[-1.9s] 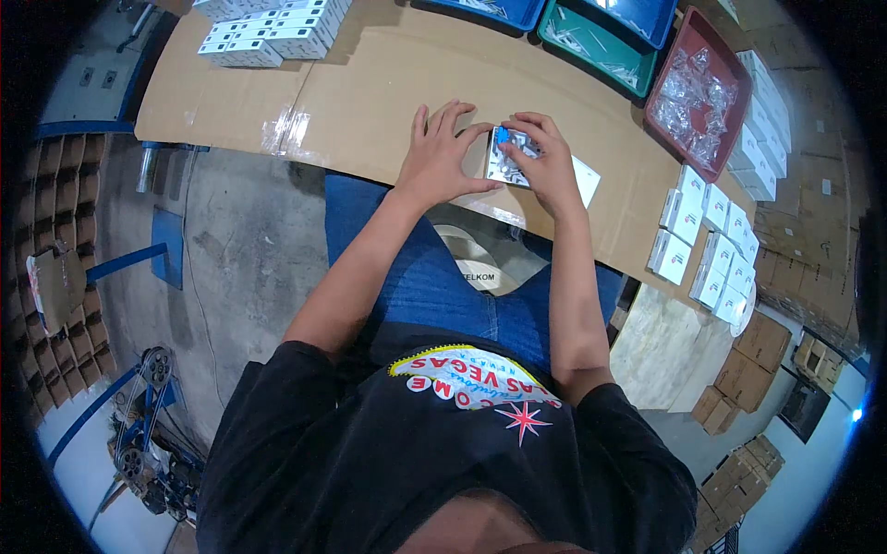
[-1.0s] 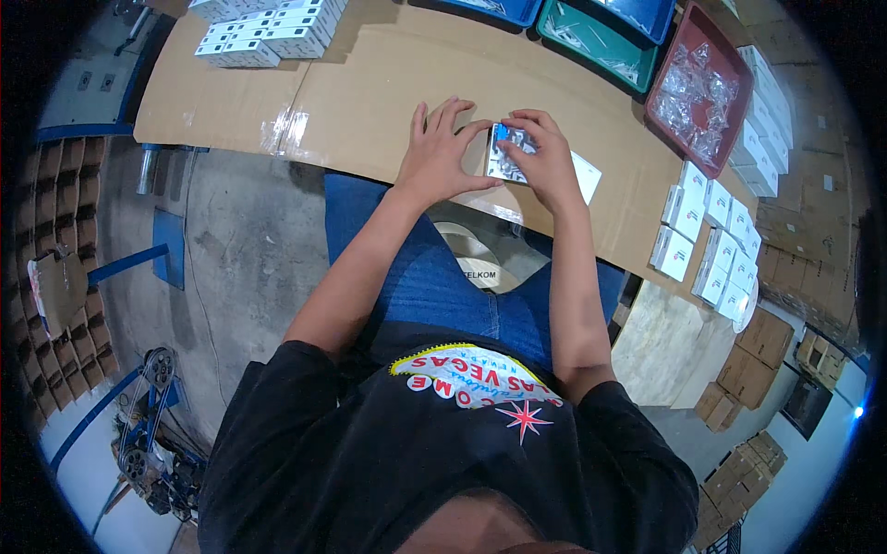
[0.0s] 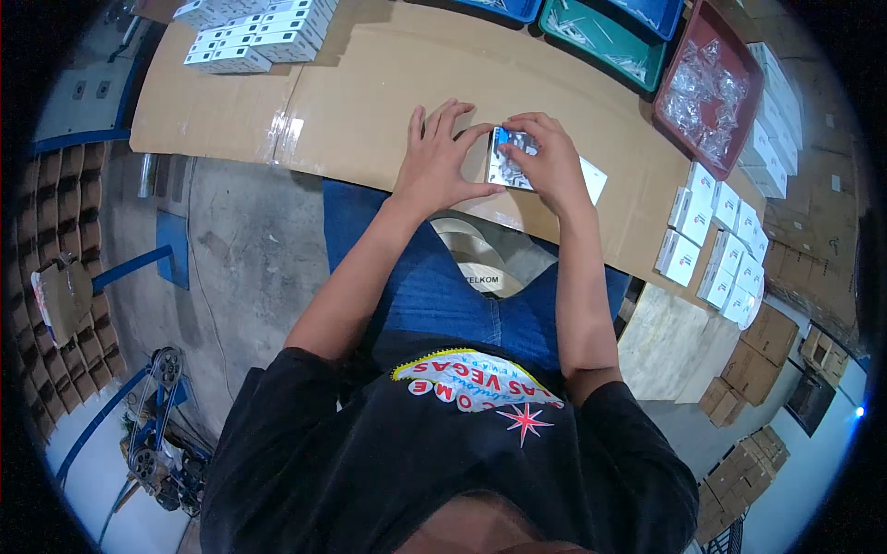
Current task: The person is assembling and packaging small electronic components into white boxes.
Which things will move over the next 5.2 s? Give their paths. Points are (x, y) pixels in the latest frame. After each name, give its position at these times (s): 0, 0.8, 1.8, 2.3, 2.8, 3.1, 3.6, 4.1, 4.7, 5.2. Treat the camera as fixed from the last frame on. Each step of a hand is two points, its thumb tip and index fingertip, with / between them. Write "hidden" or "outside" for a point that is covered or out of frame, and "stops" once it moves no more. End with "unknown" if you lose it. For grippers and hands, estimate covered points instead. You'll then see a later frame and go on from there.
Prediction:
white square lid with logo: (589, 180) (589, 180) (571, 179) (623, 173) (654, 189) (646, 178) (633, 189) (601, 191) (523, 160) (522, 159)
left hand: (499, 188)/(491, 127) (501, 191)/(494, 128) (493, 184)/(487, 123) (498, 161)/(482, 104) (478, 106)/(517, 115) (492, 116)/(539, 126) (495, 115)/(536, 122) (496, 116)/(537, 122) (492, 116)/(530, 132) (498, 119)/(533, 137)
right hand: (510, 148)/(510, 127) (507, 149)/(506, 132) (583, 181)/(593, 194) (636, 179)/(641, 177) (668, 197)/(657, 170) (677, 215)/(645, 156) (651, 224)/(635, 175) (601, 211)/(593, 142) (502, 187)/(539, 127) (502, 187)/(535, 127)

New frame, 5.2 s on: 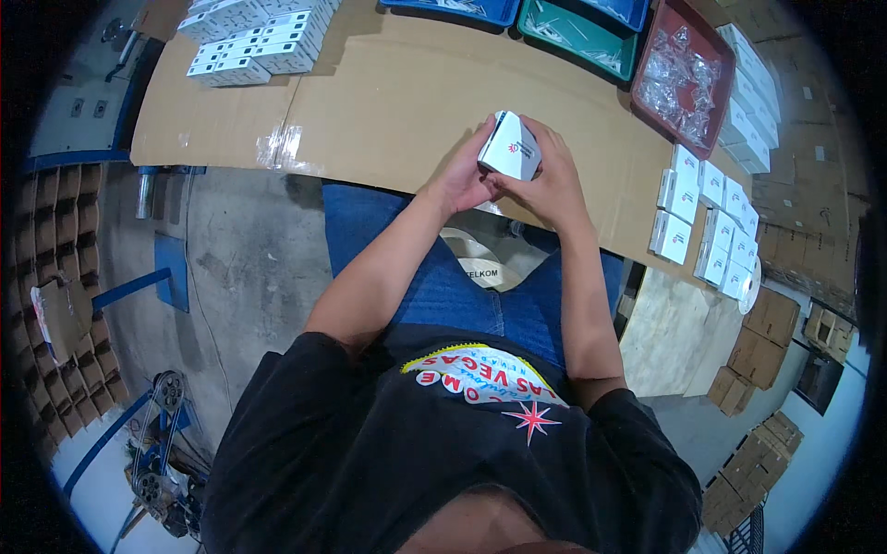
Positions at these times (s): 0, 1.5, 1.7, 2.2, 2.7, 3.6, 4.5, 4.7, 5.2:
white plastic box base with blue connector: (499, 148) (507, 155) (508, 154) (509, 154) (511, 156) (517, 152) (515, 141) (506, 148) (499, 155)
white square lid with logo: (511, 148) (517, 152) (518, 152) (520, 154) (519, 153) (524, 153) (513, 154) (504, 159) (499, 165)
left hand: (486, 117)/(520, 132) (495, 122)/(521, 131) (495, 123)/(522, 132) (496, 122)/(526, 136) (497, 122)/(525, 134) (520, 149)/(524, 143) (502, 156)/(506, 138) (492, 165)/(500, 142) (487, 167)/(500, 145)
right hand: (494, 179)/(521, 121) (502, 187)/(524, 123) (503, 187)/(526, 122) (503, 188)/(528, 124) (502, 187)/(528, 123) (516, 185)/(528, 123) (521, 171)/(523, 154) stops

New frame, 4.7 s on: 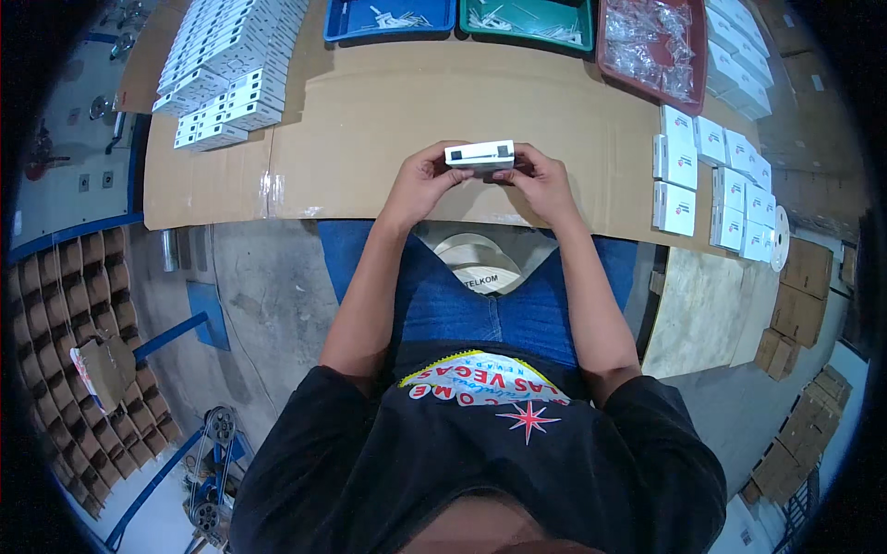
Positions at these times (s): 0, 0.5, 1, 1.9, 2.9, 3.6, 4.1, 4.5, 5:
white plastic box base with blue connector: (480, 152) (475, 161) (477, 162) (485, 162) (494, 181) (510, 192) (516, 229) stops
white square lid with logo: (480, 163) (476, 170) (478, 172) (488, 173) (495, 201) (511, 211) (517, 248) stops
left hand: (467, 173)/(472, 148) (463, 176)/(472, 151) (461, 176)/(470, 149) (468, 173)/(478, 153) (477, 200)/(469, 169) (489, 218)/(486, 183) (490, 253)/(494, 215) (489, 253)/(489, 209) (491, 253)/(498, 210)
right hand: (500, 171)/(496, 152) (501, 170)/(493, 152) (497, 173)/(491, 146) (505, 169)/(495, 147) (504, 205)/(507, 181) (516, 220)/(521, 195) (520, 254)/(535, 197) (523, 252)/(535, 212) (525, 251)/(536, 211)

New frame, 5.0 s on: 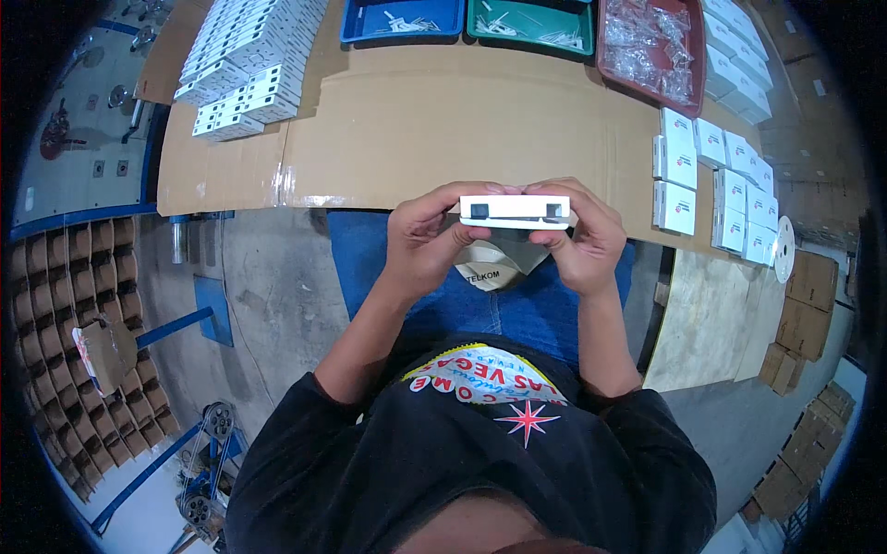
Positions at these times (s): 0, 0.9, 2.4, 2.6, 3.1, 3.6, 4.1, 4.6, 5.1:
white plastic box base with blue connector: (514, 208) (515, 209) (514, 209) (514, 209) (514, 208) (515, 206) (475, 194) (469, 199) (471, 200)
white square lid with logo: (514, 226) (515, 225) (514, 227) (514, 227) (514, 226) (513, 224) (465, 208) stops
left hand: (488, 233)/(495, 192) (489, 233)/(495, 197) (490, 235)/(495, 194) (491, 235)/(496, 195) (487, 231)/(495, 197) (487, 229)/(493, 192) (441, 200)/(451, 163) (433, 208)/(446, 167) (436, 213)/(446, 169)
right hand: (521, 232)/(532, 194) (520, 234)/(532, 194) (519, 233)/(531, 195) (520, 235)/(530, 195) (518, 241)/(533, 192) (522, 231)/(538, 189) (473, 241)/(485, 205) stops

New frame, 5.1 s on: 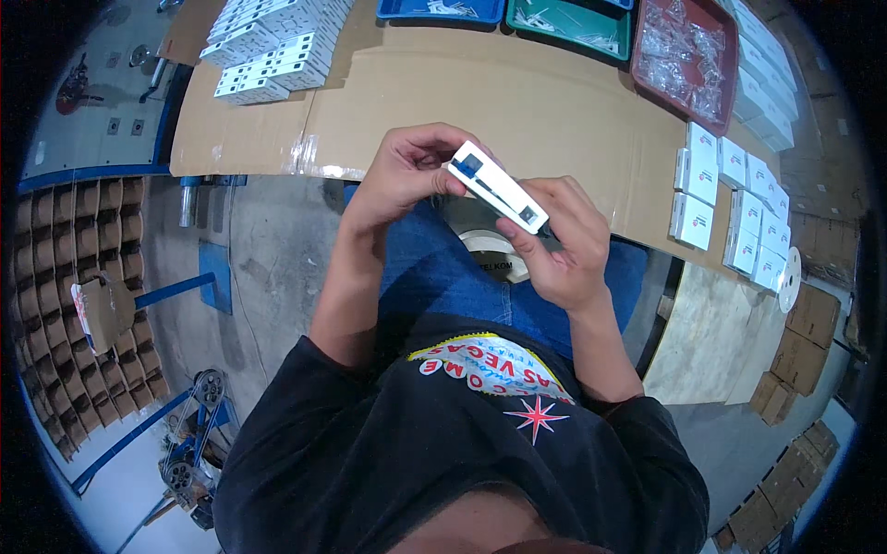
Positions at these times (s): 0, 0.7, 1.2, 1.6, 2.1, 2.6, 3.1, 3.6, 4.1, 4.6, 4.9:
white plastic box base with blue connector: (500, 184) (513, 189) (518, 192) (522, 195) (522, 189) (535, 191) (531, 193) (528, 193) (492, 179) (500, 158) (503, 158)
white square lid with logo: (489, 197) (503, 204) (509, 207) (514, 209) (515, 204) (533, 210) (529, 210) (526, 212) (487, 197) (496, 163) (498, 169)
left hand: (464, 193)/(478, 151) (477, 204)/(488, 160) (485, 202)/(495, 163) (491, 202)/(500, 163) (489, 201)/(497, 161) (509, 225)/(513, 174) (505, 223)/(513, 170) (499, 216)/(511, 173) (489, 194)/(490, 133) (488, 164)/(495, 158) (484, 172)/(493, 159)
right hand: (498, 228)/(513, 191) (512, 232)/(526, 193) (516, 231)/(530, 193) (519, 231)/(534, 192) (522, 227)/(535, 184) (544, 215)/(568, 173) (543, 221)/(564, 183) (540, 226)/(562, 178) (512, 219)/(519, 195) (509, 193)/(500, 178) (509, 200)/(504, 172)

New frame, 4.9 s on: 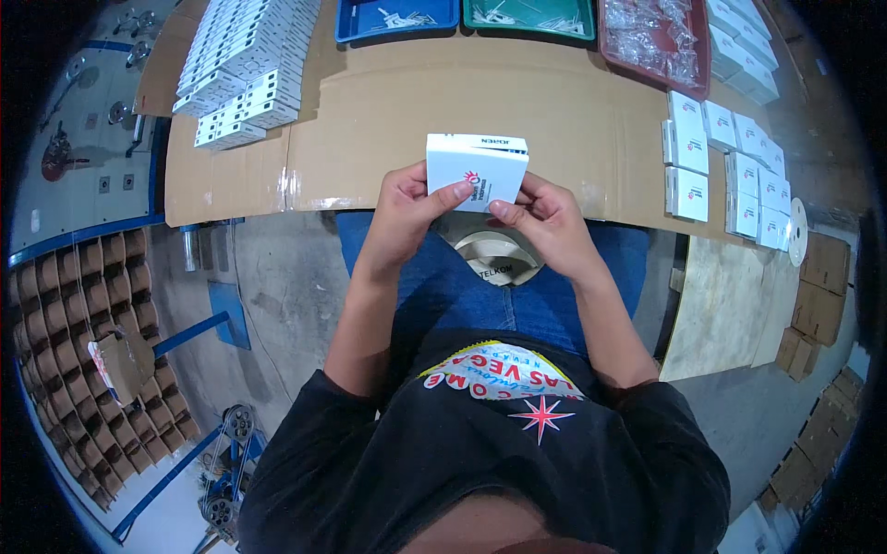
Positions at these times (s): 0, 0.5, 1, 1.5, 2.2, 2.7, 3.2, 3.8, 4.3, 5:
white plastic box base with blue connector: (478, 166) (502, 198) (504, 188) (500, 189) (519, 191) (523, 213) (524, 216) (506, 187) (512, 172) (502, 179)
white square lid with logo: (475, 179) (498, 217) (501, 206) (500, 206) (521, 210) (524, 232) (523, 234) (506, 206) (510, 185) (497, 181)
left hand: (461, 185)/(469, 169) (486, 233)/(489, 202) (501, 216)/(498, 187) (491, 208)/(489, 185) (498, 218)/(476, 171) (501, 240)/(498, 193) (497, 237)/(503, 201) (489, 208)/(485, 167) (500, 196)/(495, 157) (476, 166)/(489, 156)
right hand: (492, 208)/(483, 180) (514, 228)/(519, 183) (517, 208)/(521, 174) (517, 203)/(516, 182) (546, 233)/(563, 153) (531, 244)/(536, 194) (533, 245)/(536, 199) (535, 215)/(539, 167) (528, 203)/(527, 176) (511, 224)/(531, 154)

